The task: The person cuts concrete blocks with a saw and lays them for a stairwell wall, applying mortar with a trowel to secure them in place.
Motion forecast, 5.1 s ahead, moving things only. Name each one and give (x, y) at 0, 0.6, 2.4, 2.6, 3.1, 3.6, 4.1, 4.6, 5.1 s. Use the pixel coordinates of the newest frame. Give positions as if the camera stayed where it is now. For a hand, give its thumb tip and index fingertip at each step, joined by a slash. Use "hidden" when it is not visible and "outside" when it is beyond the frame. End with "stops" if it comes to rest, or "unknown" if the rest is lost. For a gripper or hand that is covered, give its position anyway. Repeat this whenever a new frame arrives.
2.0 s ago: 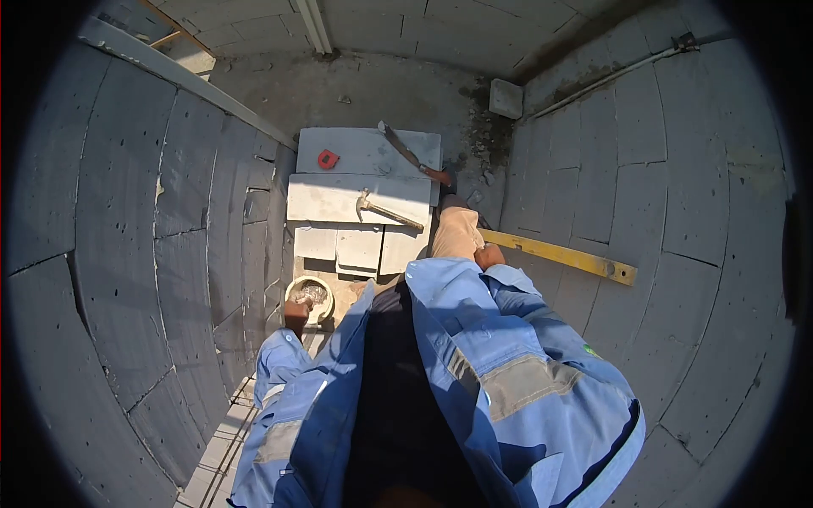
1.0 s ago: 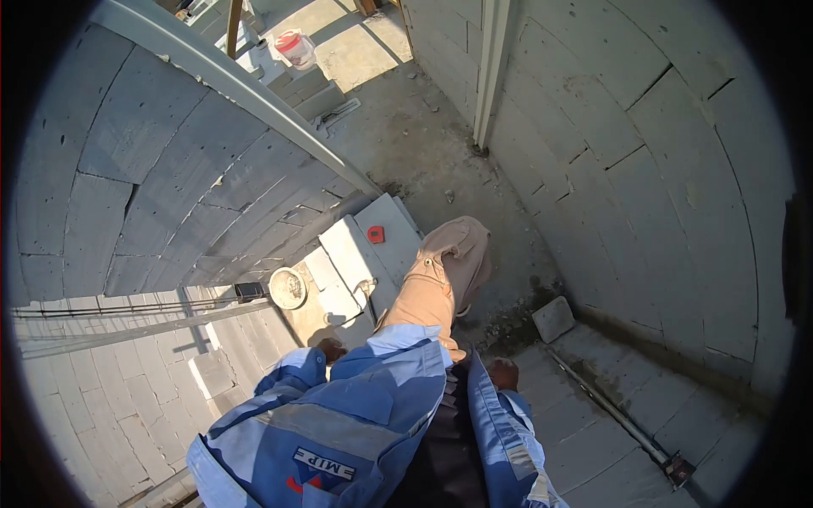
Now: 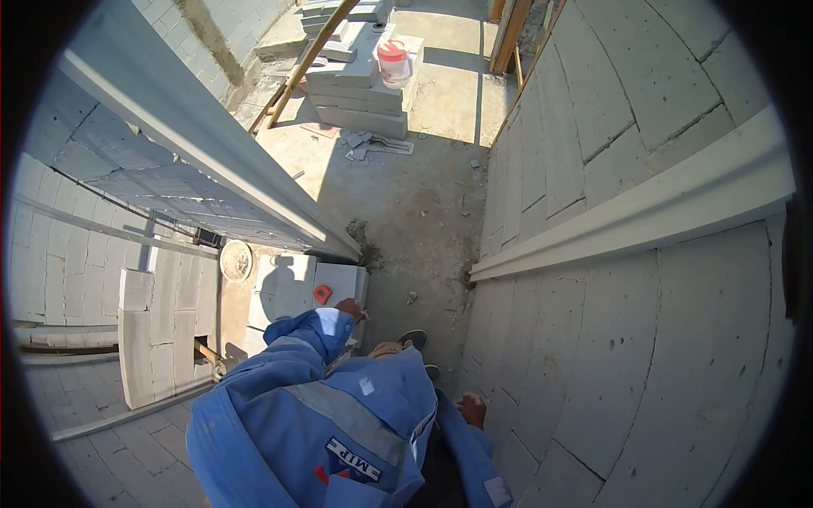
left hand: (363, 320)/(357, 315) (403, 344)/(395, 336) (397, 394)/(399, 396) (398, 364)/(396, 370) (391, 365)/(390, 375) (389, 376)/(390, 384) (375, 428)/(377, 429) (386, 443)/(388, 444) (374, 445)/(375, 445)
right hand: (463, 396)/(462, 395) (504, 370)/(508, 368) (391, 245)/(384, 242) (387, 231)/(378, 229) (381, 236)/(370, 236) (390, 240)/(380, 241) (351, 314)/(355, 307) (347, 336)/(352, 327) (352, 340)/(359, 333)

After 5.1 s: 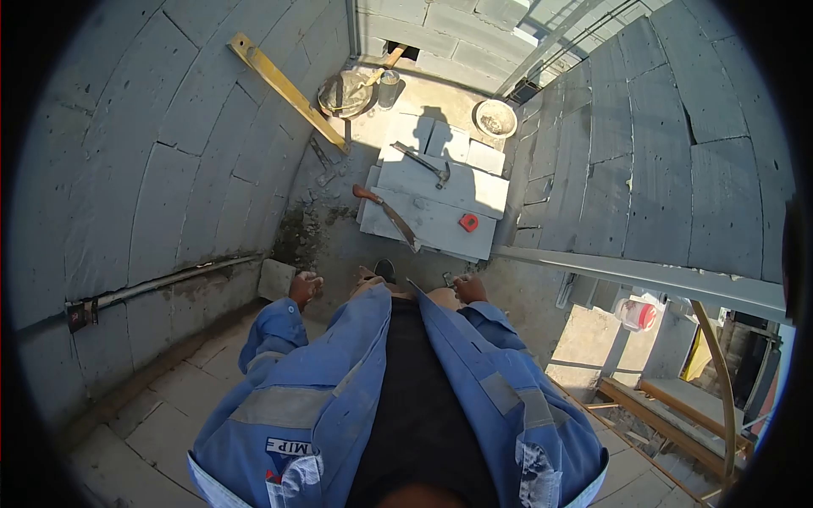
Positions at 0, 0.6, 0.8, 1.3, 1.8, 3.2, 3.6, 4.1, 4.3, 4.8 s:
left hand: (322, 280)/(316, 275) (314, 288)/(308, 284) (315, 291)/(309, 289) (335, 308)/(329, 306) (349, 298)/(341, 294) (384, 271)/(372, 262) (390, 244)/(383, 233) (444, 269)/(442, 262) (473, 297)/(472, 288) (518, 290)/(512, 283)
right hand: (452, 278)/(455, 282) (440, 278)/(443, 283) (441, 275)/(444, 279) (450, 254)/(454, 258) (468, 265)/(473, 266) (491, 273)/(491, 272) (478, 313)/(477, 313) (514, 321)/(514, 318) (533, 335)/(534, 331) (535, 346)/(537, 342)

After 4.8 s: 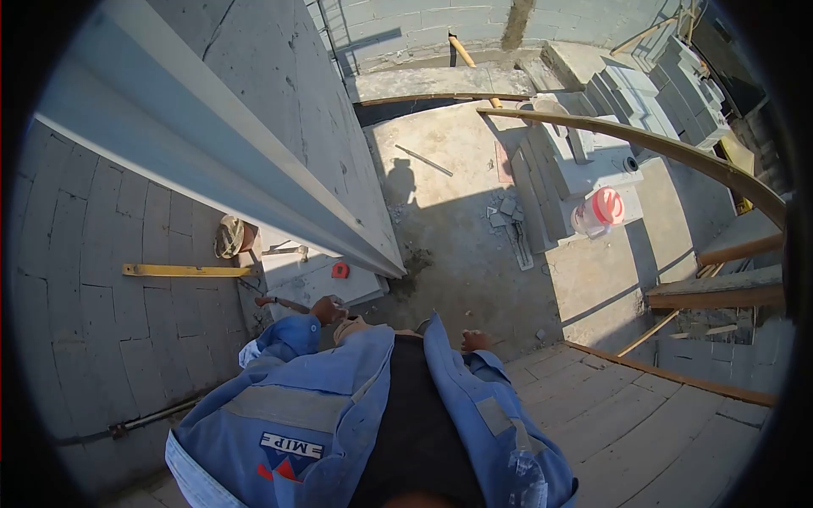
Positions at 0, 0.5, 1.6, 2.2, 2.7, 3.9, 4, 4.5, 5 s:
left hand: (346, 314)/(345, 309) (345, 314)/(338, 306) (416, 263)/(408, 276) (392, 126)/(391, 139) (381, 96)/(381, 109) outside outside outside outside
right hand: (463, 342)/(464, 336) (472, 320)/(471, 314) (528, 259)/(527, 254) (467, 108)/(469, 113) (416, 41)/(417, 46) outside outside outside outside

